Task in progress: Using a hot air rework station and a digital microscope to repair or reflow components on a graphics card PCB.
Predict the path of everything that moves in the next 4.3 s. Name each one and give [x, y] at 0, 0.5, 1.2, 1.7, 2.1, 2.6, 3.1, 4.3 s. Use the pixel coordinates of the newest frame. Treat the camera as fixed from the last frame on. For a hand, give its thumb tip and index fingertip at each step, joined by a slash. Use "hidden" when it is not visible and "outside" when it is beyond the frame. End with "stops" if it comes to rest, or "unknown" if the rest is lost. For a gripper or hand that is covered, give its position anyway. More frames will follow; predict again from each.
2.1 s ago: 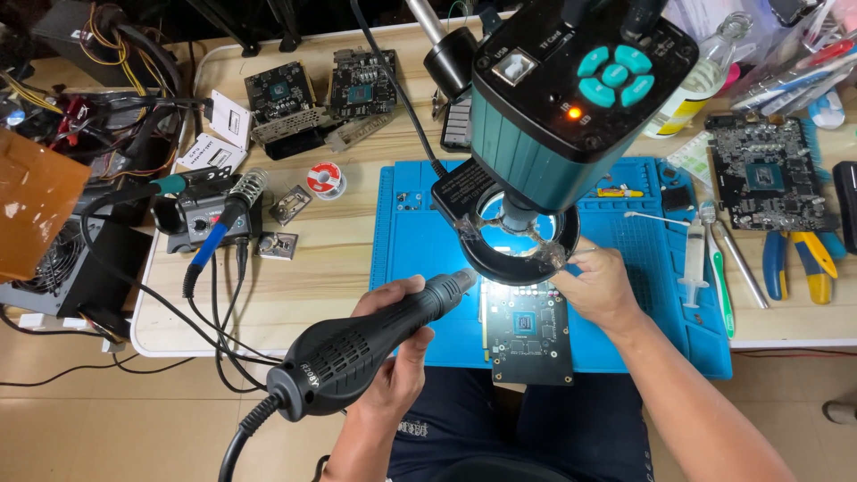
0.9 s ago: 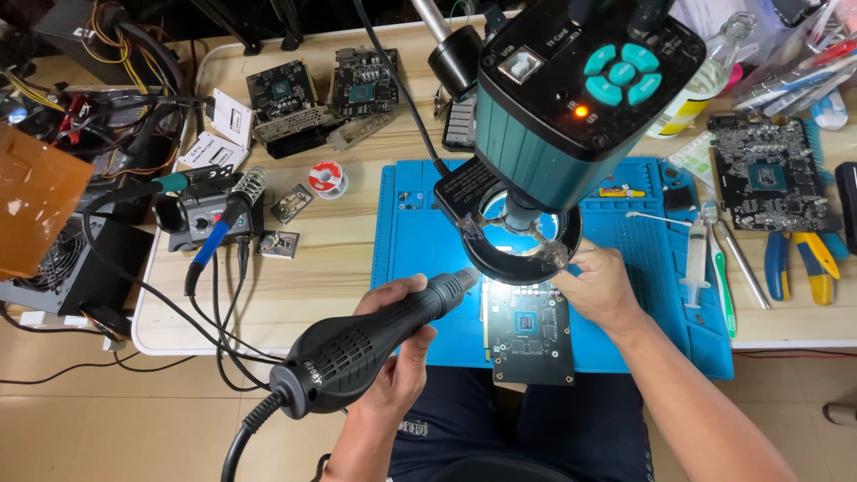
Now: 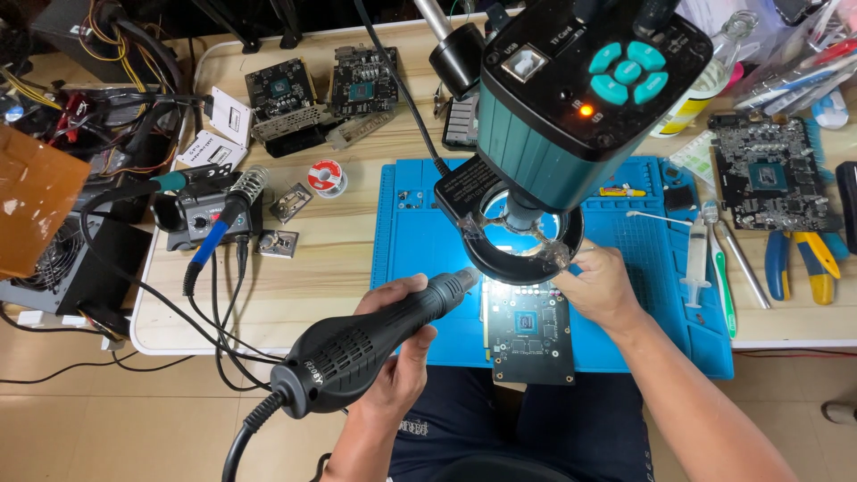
black hot air gun: [368, 339] [367, 339] [366, 339] [352, 362] outside [14, 372] [117, 268] [151, 235]
thin metal tweezers: [573, 269] [573, 268] [572, 268] [576, 267] [599, 247] [609, 248] stops
left hand: [425, 331]/[404, 288] [424, 331]/[403, 288] [423, 331]/[401, 288] [404, 353]/[380, 310] outside outside/[10, 370] [89, 294]/[117, 273] [142, 243]/[117, 241]
right hand: [541, 263]/[544, 264] [539, 263]/[548, 270] [540, 262]/[545, 267] [548, 262]/[557, 260] [552, 248]/[578, 278] [561, 247]/[574, 266] stops

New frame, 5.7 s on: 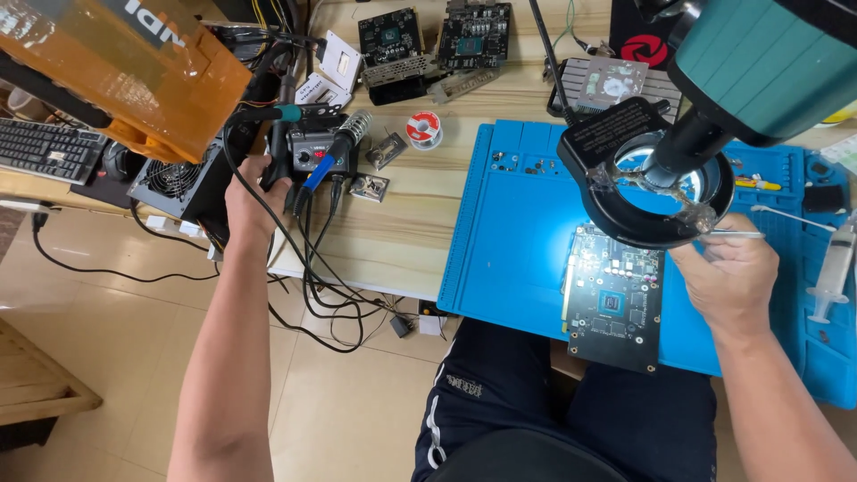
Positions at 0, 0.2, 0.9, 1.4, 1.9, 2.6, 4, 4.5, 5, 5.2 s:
left hand: [286, 179]/[269, 159] [283, 175]/[269, 154] [203, 253]/[188, 246] [601, 306]/[606, 289] [637, 315]/[637, 269] [633, 316]/[634, 260] stops
right hand: [665, 228]/[686, 246] [667, 227]/[688, 256] [666, 232]/[682, 238] [647, 234]/[658, 232] [649, 253]/[652, 260] [635, 255]/[639, 243] stops

